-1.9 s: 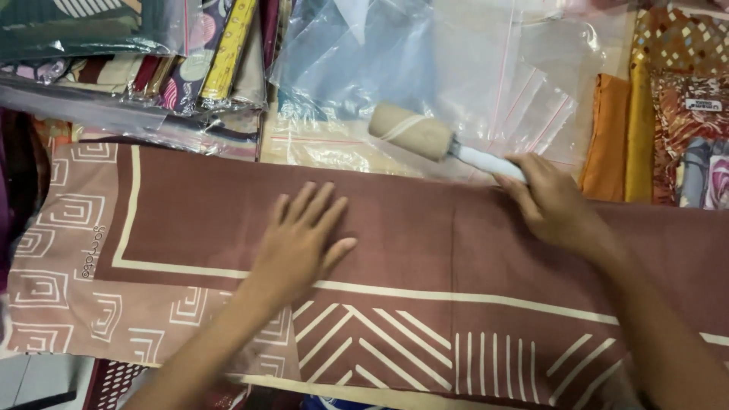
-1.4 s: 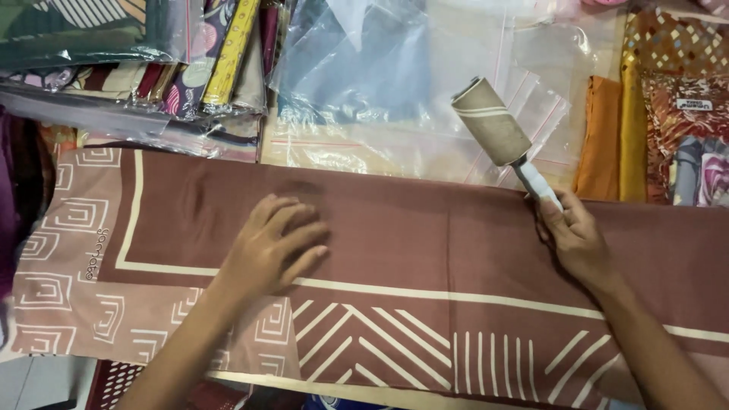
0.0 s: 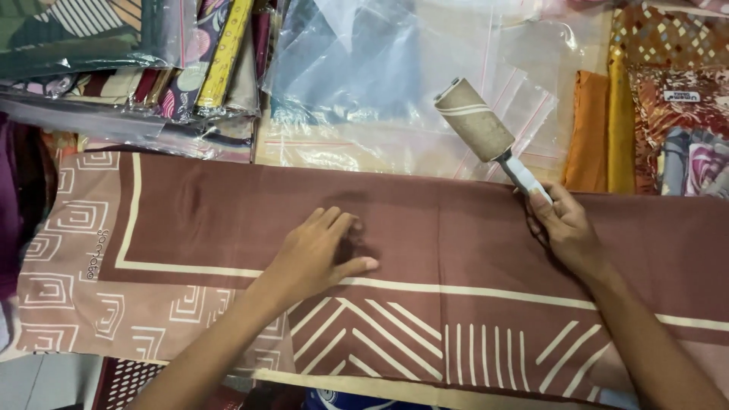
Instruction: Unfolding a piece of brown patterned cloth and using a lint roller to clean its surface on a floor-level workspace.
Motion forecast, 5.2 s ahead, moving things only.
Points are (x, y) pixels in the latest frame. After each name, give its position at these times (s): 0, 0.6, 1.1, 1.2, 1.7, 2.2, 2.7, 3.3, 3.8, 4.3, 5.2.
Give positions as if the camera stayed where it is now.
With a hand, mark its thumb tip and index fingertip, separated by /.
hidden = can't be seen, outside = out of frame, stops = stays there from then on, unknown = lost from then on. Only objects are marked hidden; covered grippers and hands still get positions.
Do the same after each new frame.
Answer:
lint roller with white handle: (491, 140) (490, 144) (487, 148) (488, 147) (520, 146) outside outside outside outside outside outside
left hand: (367, 249)/(354, 231) (421, 262)/(419, 248) (496, 309)/(491, 263) (497, 309)/(472, 285) (495, 295)/(503, 242) (487, 313)/(500, 237) (372, 226)/(363, 190) (256, 187)/(247, 183) (515, 320)/(505, 299) outside outside
right hand: (538, 197)/(523, 193) (542, 192)/(526, 204) (544, 195)/(530, 209) (545, 196)/(530, 207) (559, 196)/(551, 218) outside outside outside outside outside outside

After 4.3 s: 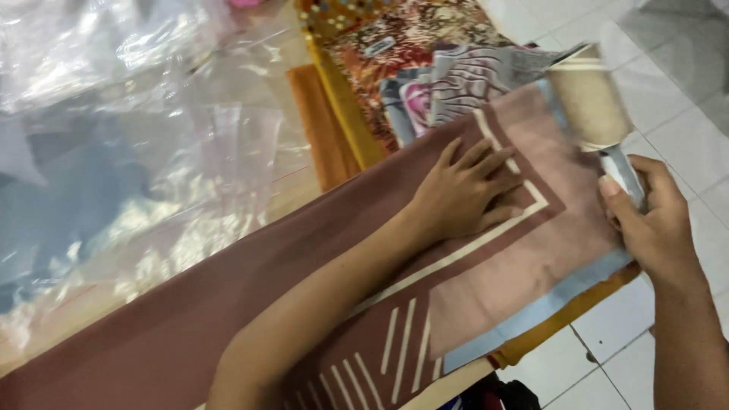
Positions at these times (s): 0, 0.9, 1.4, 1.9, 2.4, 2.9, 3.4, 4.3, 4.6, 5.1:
lint roller with white handle: (600, 125) (569, 125) (560, 129) (560, 118) (555, 129) (572, 111) (529, 150) (528, 152) (564, 126) (530, 160)
left hand: (514, 209)/(516, 172) (516, 207)/(521, 171) (506, 179)/(487, 135) (504, 182)/(473, 125) (504, 183)/(472, 128) (505, 181)/(472, 126) (504, 182)/(468, 123) (504, 181)/(470, 126) (503, 183)/(471, 130) (506, 183)/(472, 137)
right hand: (607, 186)/(622, 164) (606, 171)/(612, 143) (588, 172)/(607, 191) (583, 153)/(607, 174) (586, 170)/(598, 180) (595, 145)/(618, 162) (563, 186)/(584, 206) (558, 188)/(583, 208) (584, 164)/(606, 175) (566, 197)/(590, 207)

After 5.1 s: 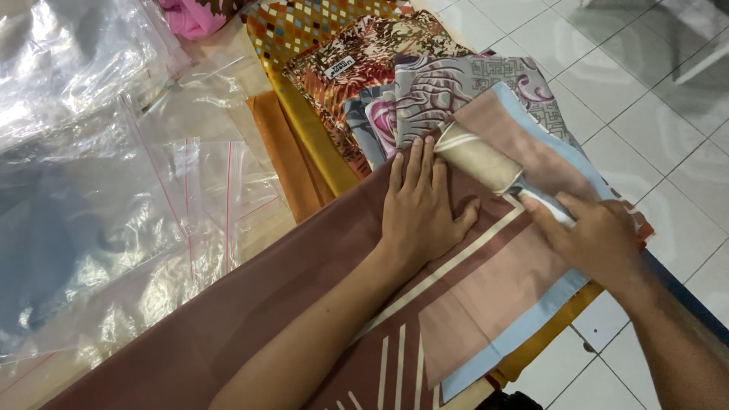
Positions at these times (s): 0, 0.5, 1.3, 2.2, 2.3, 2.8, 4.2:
lint roller with white handle: (499, 172) (550, 130) (558, 164) (574, 167) (544, 206) (566, 170) (519, 227)
left hand: (477, 200)/(440, 156) (474, 204)/(440, 162) (459, 200)/(439, 153) (459, 205)/(447, 155) (456, 207)/(458, 160) (459, 203)/(454, 162) (454, 200)/(454, 161)
right hand: (537, 207)/(561, 215) (581, 172)/(596, 207) (593, 211)/(602, 234) (604, 217)/(619, 238) (581, 249)/(600, 269) (596, 216)/(610, 231) (565, 268)/(584, 290)

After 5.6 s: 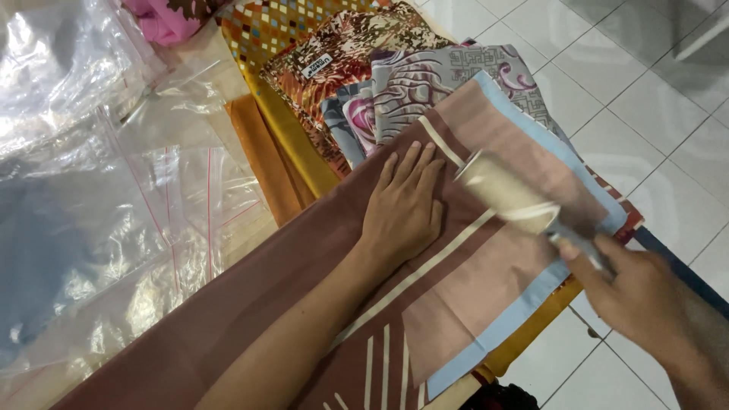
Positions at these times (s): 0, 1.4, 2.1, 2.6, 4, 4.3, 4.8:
lint roller with white handle: (530, 211) (577, 162) (574, 174) (524, 222) (605, 177) (569, 213) (572, 275)
right hand: (572, 257)/(589, 275) (605, 211)/(630, 221) (601, 221)/(631, 229) (563, 271)/(584, 281) (665, 206)/(649, 250) (619, 227)/(621, 253) (630, 265)/(624, 271)

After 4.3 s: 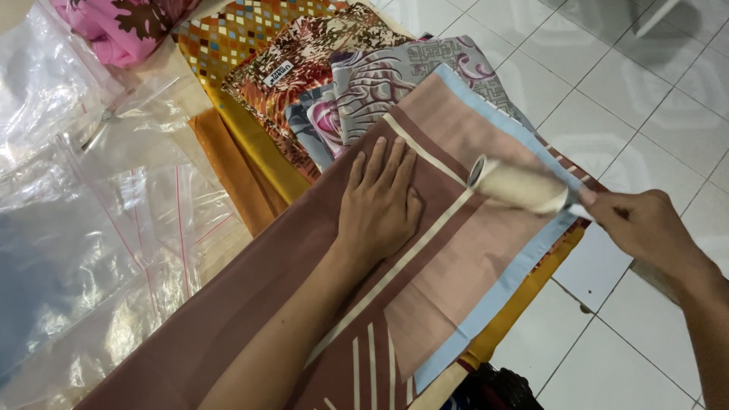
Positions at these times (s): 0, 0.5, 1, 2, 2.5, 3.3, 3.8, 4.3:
lint roller with white handle: (541, 194) (551, 254) (513, 237) (516, 295) (493, 282) (519, 217) (578, 186) (583, 184)
left hand: (414, 190)/(409, 149) (414, 190)/(408, 148) (417, 190)/(413, 148) (415, 190)/(410, 146) (415, 189)/(410, 146) (414, 188)/(409, 145) (457, 216)/(464, 189) (514, 306)/(516, 261)
right hand: (589, 202)/(593, 227) (604, 238)/(600, 244) (572, 215)/(584, 251) (563, 253)/(594, 283) (548, 244)/(567, 274) (557, 252)/(581, 285) (620, 230)/(631, 276) (613, 226)/(624, 270)

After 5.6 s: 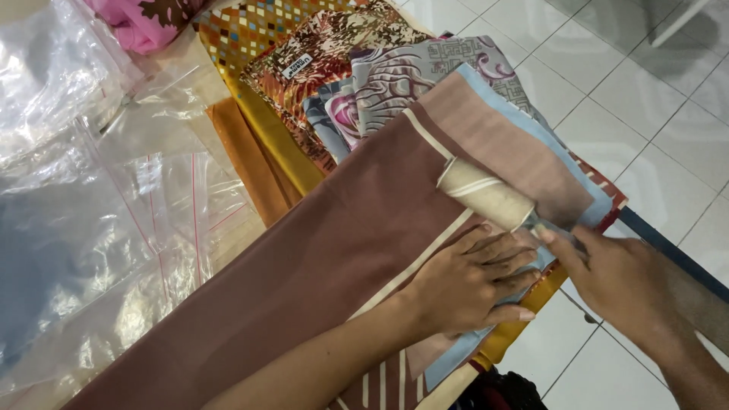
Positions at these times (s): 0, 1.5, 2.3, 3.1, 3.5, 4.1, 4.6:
lint roller with white handle: (507, 207) (498, 123) (513, 87) (539, 87) (501, 160) (553, 102) (541, 170)
right hand: (563, 239)/(579, 261) (541, 161)/(558, 191) (547, 118)/(572, 150) (577, 117)/(587, 143) (548, 168)/(564, 180) (609, 95)/(603, 122) (584, 152)/(591, 163)

